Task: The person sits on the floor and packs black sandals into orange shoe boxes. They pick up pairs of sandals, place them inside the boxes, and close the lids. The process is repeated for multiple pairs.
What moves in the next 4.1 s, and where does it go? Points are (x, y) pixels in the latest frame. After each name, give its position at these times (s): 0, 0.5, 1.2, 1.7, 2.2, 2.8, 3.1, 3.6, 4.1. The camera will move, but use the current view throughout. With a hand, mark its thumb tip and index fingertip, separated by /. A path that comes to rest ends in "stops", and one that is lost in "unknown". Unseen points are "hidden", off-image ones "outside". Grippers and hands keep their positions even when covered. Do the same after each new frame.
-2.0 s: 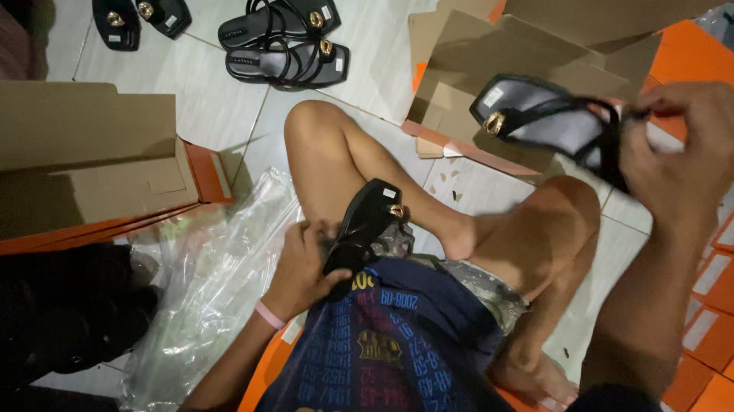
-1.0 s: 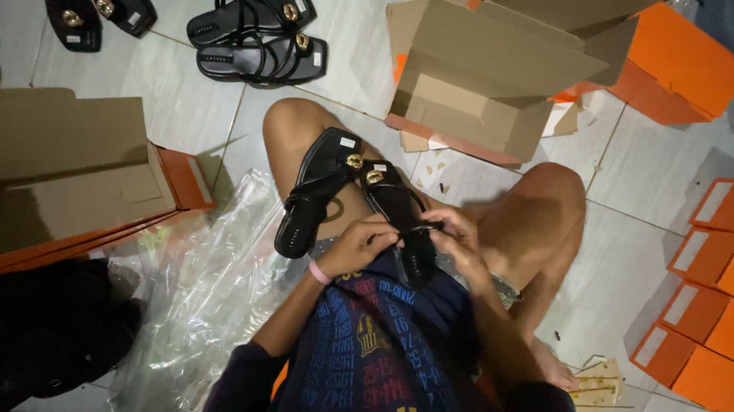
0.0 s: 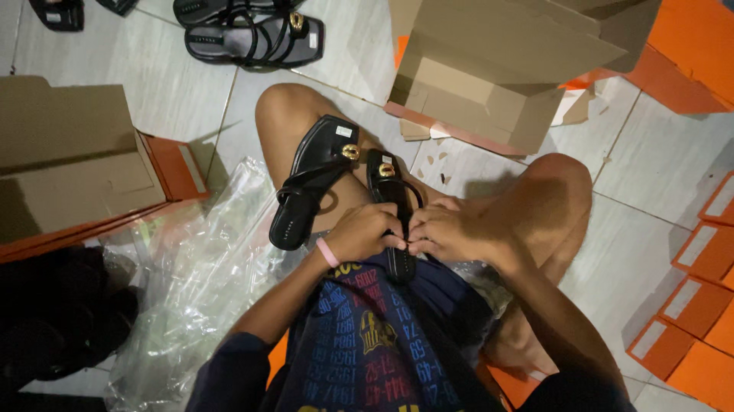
black sandal with gold ornament: (391, 214) (393, 206) (392, 218) (404, 223) (407, 217) (413, 219) (414, 219) (420, 225) (420, 229)
left hand: (402, 248)/(400, 239) (399, 241)/(395, 233) (393, 244)/(392, 236) (372, 249)/(355, 243) (407, 260)/(400, 249) (397, 250)/(390, 242) (405, 256)/(400, 248) (409, 253)/(403, 251) (417, 248)/(409, 243)
right hand: (415, 252)/(414, 248) (425, 251)/(425, 241) (422, 256)/(416, 242) (417, 250)/(414, 239) (414, 255)/(416, 243) (411, 254)/(411, 244) (413, 258)/(413, 248) (418, 264)/(420, 251) (446, 261)/(438, 252)

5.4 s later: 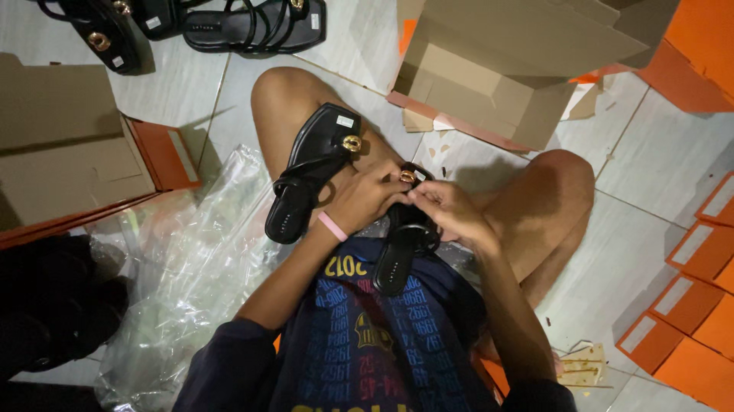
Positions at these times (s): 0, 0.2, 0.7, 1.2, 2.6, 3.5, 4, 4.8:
black sandal with gold ornament: (404, 231) (406, 234) (400, 228) (405, 222) (438, 200) (458, 222) (438, 220) (434, 219)
left hand: (406, 199)/(408, 185) (396, 193)/(403, 188) (392, 192)/(403, 183) (408, 216)/(415, 207) (421, 224)/(413, 181) (415, 235)/(425, 215) (409, 207)/(401, 182) (412, 220)/(404, 195)
right hand: (413, 195)/(410, 204) (411, 199)/(408, 203) (427, 231)/(427, 235) (425, 224)/(421, 227) (436, 236)/(469, 186) (453, 247)/(492, 211) (444, 254)/(472, 206) (441, 249)/(463, 202)

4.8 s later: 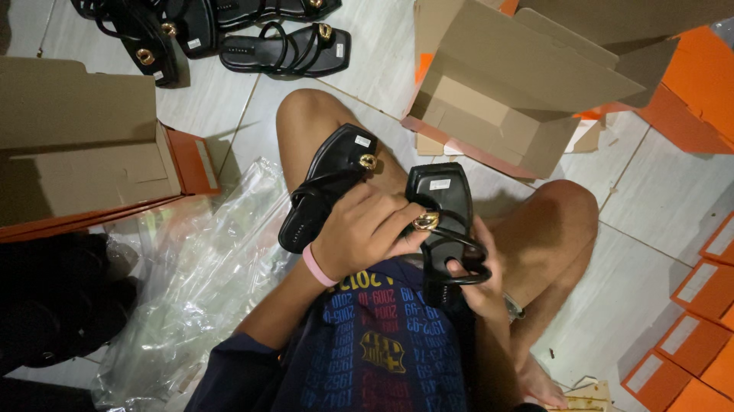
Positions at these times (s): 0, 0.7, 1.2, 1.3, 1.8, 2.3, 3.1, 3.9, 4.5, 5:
black sandal with gold ornament: (445, 232) (440, 229) (445, 232) (447, 232) (430, 240) (434, 256) (523, 127) (474, 109) (483, 123) (483, 123)
black sandal with gold ornament: (326, 185) (326, 185) (326, 185) (326, 185) (326, 185) (326, 185) (326, 185) (340, 172) (486, 161) (500, 109)
left hand: (425, 231)/(419, 207) (414, 225)/(415, 205) (412, 239)/(408, 193) (406, 229)/(399, 193) (404, 222)/(420, 210) (400, 234)/(422, 225) (371, 230)/(392, 206) (335, 219)/(306, 179) (433, 180)/(457, 145) (451, 107)/(486, 92)
right hand: (450, 263)/(472, 217) (447, 258)/(469, 215) (458, 253)/(465, 218) (460, 252)/(464, 219) (455, 260)/(453, 243) (456, 287)/(469, 252) (510, 169)/(553, 133) (495, 111)/(488, 80) (563, 167)/(556, 149) (545, 146)/(540, 132)

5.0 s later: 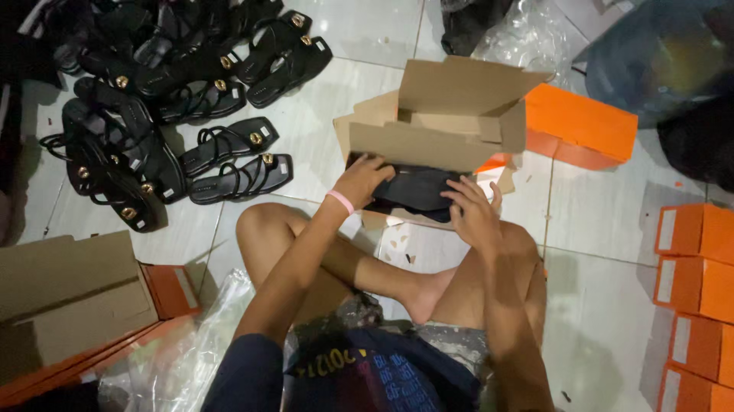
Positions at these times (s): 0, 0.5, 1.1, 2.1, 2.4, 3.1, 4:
orange shoe box: (419, 181) (419, 181) (396, 178) (408, 180) (412, 184) (407, 190) (406, 180)
left hand: (372, 195)/(392, 179) (370, 187)/(383, 165) (335, 198)/(340, 162) (361, 214)/(353, 166) (370, 212)/(357, 163) (369, 207)/(356, 166) (372, 211)/(378, 197)
right hand: (454, 208)/(446, 198) (446, 199)/(445, 189) (439, 219)/(440, 190) (440, 223)/(438, 186) (440, 219)/(440, 187) (395, 140)/(404, 97) (429, 226)/(416, 200)

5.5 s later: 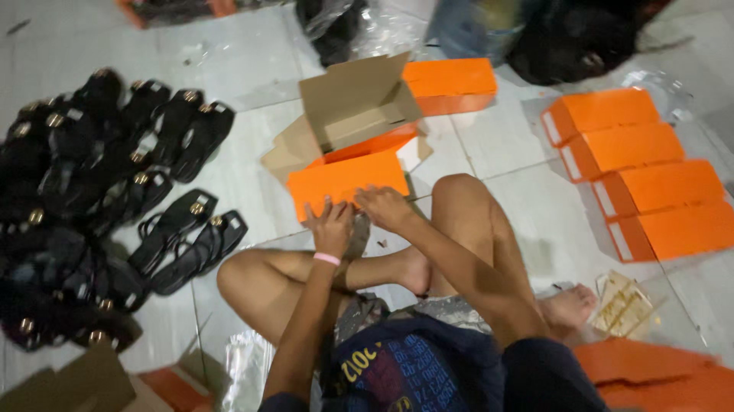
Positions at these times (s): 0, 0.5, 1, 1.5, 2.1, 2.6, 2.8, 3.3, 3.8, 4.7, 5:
orange shoe box: (347, 184) (344, 196) (368, 180) (525, 169) (537, 179) stops
orange shoe box: (450, 86) (450, 86) (450, 86) (450, 86) (452, 66) (436, 7) (433, 21) (445, 31) (473, 59) (385, 94) (385, 94)
left hand: (349, 225)/(351, 206) (360, 224)/(351, 198) (365, 210)/(349, 165) (431, 179)/(430, 144) (358, 203)/(345, 177) (357, 202)/(341, 179) (359, 206)/(345, 181) (360, 206)/(345, 183) (360, 208)/(342, 183) (346, 226)/(356, 202) (343, 212)/(353, 203)
right hand: (368, 213)/(357, 201) (462, 185)/(451, 162) (445, 198)/(447, 173) (534, 182)/(523, 180) (487, 79)/(489, 85) (429, 60)/(473, 47) (419, 83)/(462, 71) (431, 93)/(477, 85) (494, 90)/(512, 103) (465, 95)/(463, 94) (383, 151)/(382, 128)

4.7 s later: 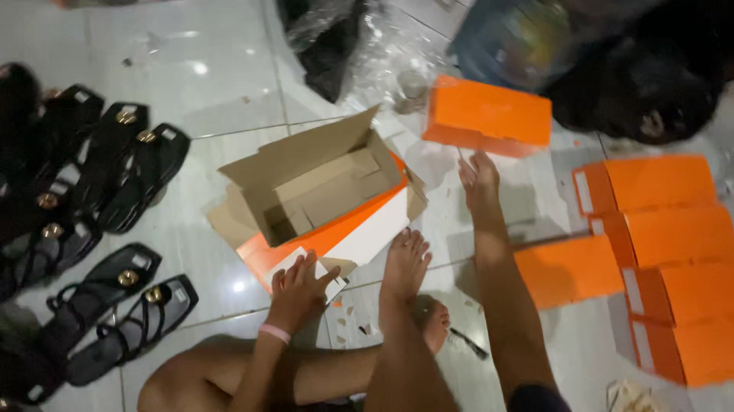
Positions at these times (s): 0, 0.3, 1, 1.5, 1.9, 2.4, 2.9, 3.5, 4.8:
open orange shoe box: (315, 185) (315, 185) (277, 145) (82, 265) stops
open orange shoe box: hidden hidden outside outside outside outside (309, 197) (312, 202) (332, 208)
black sandal with gold ornament: (44, 254) (44, 254) (44, 254) (44, 254) (44, 254) (44, 254) (44, 254) (44, 254) outside
left hand: (318, 301)/(332, 271) (314, 287)/(328, 275) (322, 284)/(334, 273) outside outside outside (219, 307)/(216, 299) (72, 276)/(37, 282) outside
right hand: (479, 154)/(478, 147) (368, 235)/(368, 208) (352, 181)/(343, 175) (323, 243)/(313, 222) (322, 267)/(313, 255) (243, 326)/(210, 290) (338, 245)/(324, 235) (350, 251)/(346, 231) (349, 280)/(342, 263)

